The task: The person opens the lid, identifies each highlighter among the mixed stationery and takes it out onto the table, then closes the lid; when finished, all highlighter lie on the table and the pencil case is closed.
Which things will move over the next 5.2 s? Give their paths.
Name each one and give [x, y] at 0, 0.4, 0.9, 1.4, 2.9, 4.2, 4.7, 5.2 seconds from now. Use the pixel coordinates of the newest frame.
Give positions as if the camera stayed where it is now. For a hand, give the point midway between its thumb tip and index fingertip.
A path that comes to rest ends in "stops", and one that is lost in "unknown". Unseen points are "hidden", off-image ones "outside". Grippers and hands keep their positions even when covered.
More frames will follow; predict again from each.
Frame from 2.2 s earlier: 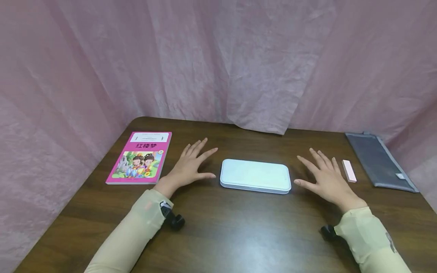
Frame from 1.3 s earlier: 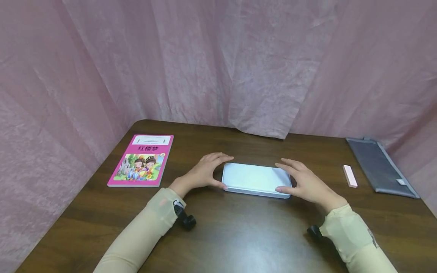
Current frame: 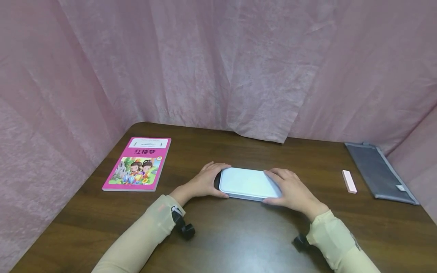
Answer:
right hand: [261, 185] [262, 184] [262, 185] [262, 185] [263, 179] [275, 160] [277, 156] [278, 154]

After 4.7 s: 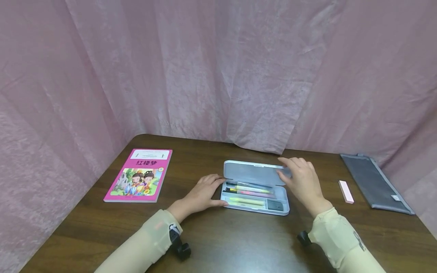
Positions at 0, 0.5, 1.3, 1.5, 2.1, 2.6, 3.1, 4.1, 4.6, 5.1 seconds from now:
right hand: [276, 165] [277, 163] [277, 163] [277, 163] [273, 168] [271, 170] [269, 172] [277, 165] [275, 170] [273, 184]

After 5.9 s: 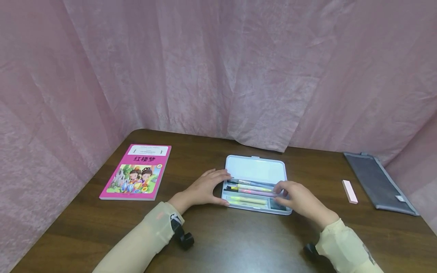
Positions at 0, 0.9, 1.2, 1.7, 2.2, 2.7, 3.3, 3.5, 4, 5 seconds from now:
pink highlighter: [254, 192] [255, 192] [258, 192] [269, 186] [289, 184] [308, 188] [315, 193] [318, 195] stops
right hand: [272, 196] [271, 196] [272, 194] [284, 189] [304, 188] [323, 193] [330, 201] [331, 203] [330, 206] [329, 201]

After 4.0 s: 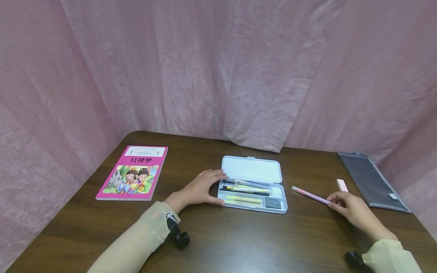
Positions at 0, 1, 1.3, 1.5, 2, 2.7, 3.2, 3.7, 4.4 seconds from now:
right hand: [325, 204] [323, 200] [320, 192] [317, 188] [299, 183] [270, 188] [265, 191] [263, 192] [270, 188]

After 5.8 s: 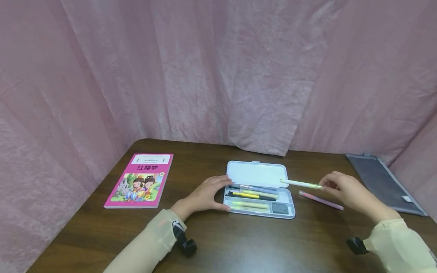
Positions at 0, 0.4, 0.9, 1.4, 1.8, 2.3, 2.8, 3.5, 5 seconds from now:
yellow highlighter: [302, 184] [312, 186] [319, 192] [320, 193] stops
right hand: [317, 189] [326, 192] [333, 198] [334, 200] [333, 201] [334, 198] [332, 185] [318, 177] [270, 193]

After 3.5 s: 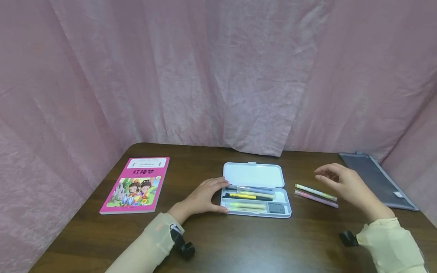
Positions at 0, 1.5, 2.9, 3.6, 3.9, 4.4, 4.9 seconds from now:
blue highlighter: [255, 190] [255, 190] [257, 190] [260, 190] [263, 187] [269, 184] [280, 185]
right hand: [312, 176] [267, 193] [265, 194] [267, 192] [270, 190] [278, 188] [290, 190]

